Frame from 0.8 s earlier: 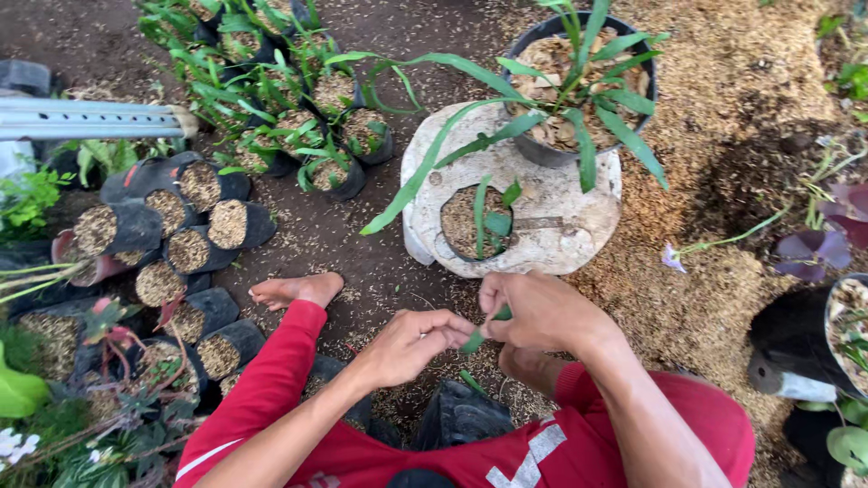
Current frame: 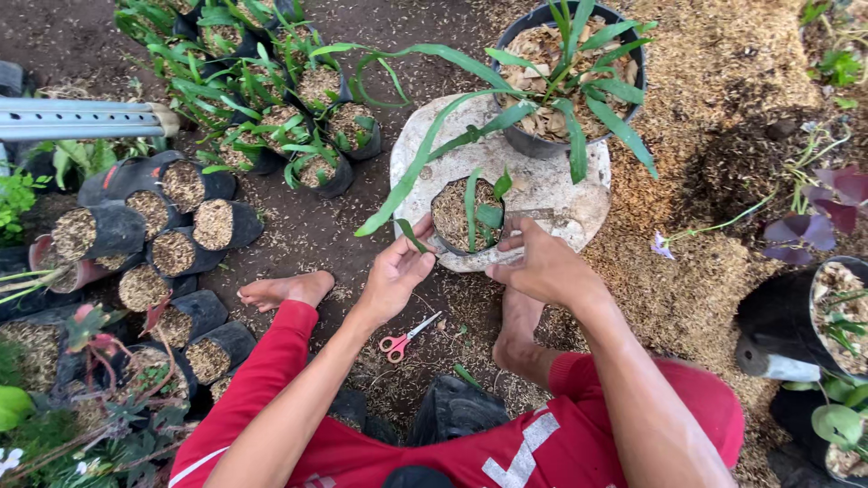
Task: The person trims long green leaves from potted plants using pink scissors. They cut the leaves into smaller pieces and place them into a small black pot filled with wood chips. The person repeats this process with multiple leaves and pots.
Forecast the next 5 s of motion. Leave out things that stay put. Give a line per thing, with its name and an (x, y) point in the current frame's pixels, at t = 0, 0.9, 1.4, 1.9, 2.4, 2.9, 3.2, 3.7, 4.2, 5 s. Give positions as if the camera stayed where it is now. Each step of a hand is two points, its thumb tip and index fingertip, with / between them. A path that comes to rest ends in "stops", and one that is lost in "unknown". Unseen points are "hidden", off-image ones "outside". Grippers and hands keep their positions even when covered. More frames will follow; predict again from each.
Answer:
short green leaf cutting: (412, 236) (432, 248) (472, 225) (472, 223) (486, 225) (499, 226) (510, 231) (505, 230) (486, 227) (489, 231)
left hand: (429, 258)/(433, 249) (455, 254)/(455, 239) (489, 236)/(482, 231) (494, 238)/(479, 240) (502, 243)/(486, 241) (503, 245)/(488, 248) (504, 246)/(493, 249) (506, 249)/(496, 250) (499, 247)/(483, 250) (499, 250)/(486, 247)
right hand: (495, 272)/(513, 224) (513, 231)/(518, 249) (515, 230)/(520, 243) (514, 232)/(516, 239) (514, 231)/(515, 239) (514, 234)/(513, 240) (515, 237)/(513, 241) (516, 236)/(512, 239) (513, 239)/(514, 245) (514, 240)/(506, 245)

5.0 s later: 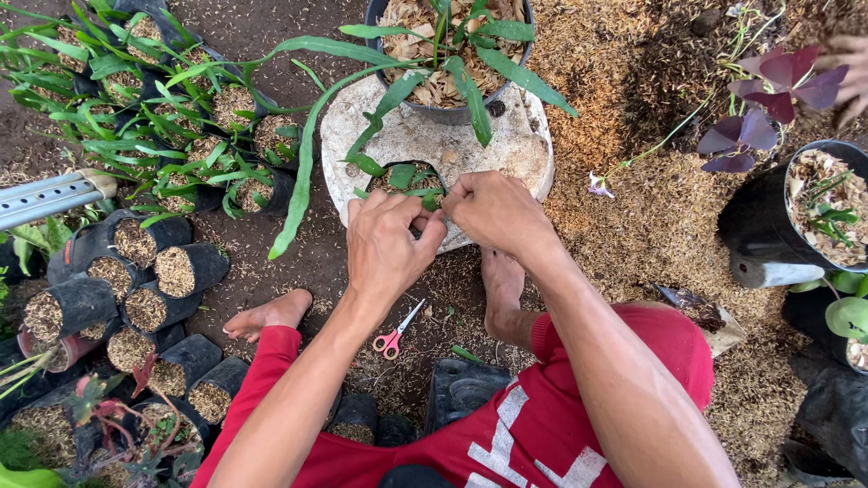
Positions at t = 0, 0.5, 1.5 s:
short green leaf cutting: (430, 202) (441, 199) (453, 185)
left hand: (440, 220)/(427, 219) (439, 217)/(428, 220) (441, 234)/(436, 195)

